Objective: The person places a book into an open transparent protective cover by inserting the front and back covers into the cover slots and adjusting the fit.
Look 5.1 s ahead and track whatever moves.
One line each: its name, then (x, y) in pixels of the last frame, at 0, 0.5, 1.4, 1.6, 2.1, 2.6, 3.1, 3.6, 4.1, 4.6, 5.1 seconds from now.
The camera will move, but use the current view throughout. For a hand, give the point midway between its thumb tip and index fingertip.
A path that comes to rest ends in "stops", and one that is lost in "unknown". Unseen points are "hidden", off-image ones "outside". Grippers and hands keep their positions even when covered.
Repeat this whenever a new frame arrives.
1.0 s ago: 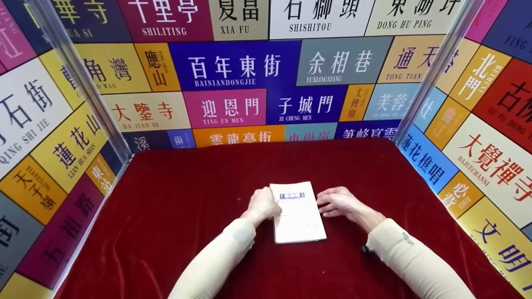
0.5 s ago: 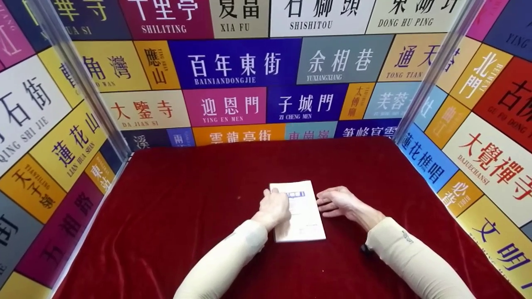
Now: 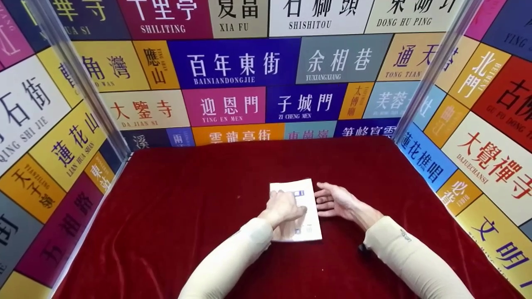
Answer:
white illustrated paperback book: (296, 210) (296, 209) (294, 209) (293, 209) (289, 208) (281, 203) (277, 187) (281, 175) (279, 179) (276, 184) (278, 188)
left hand: (303, 206) (313, 199) (314, 199) (313, 191) (307, 183) (296, 180) (277, 167) (273, 160) (272, 165) (271, 172) (268, 181)
right hand: (320, 187) (322, 179) (320, 181) (317, 183) (317, 186) (320, 185) (318, 184) (310, 175) (301, 175) (299, 180) (298, 180)

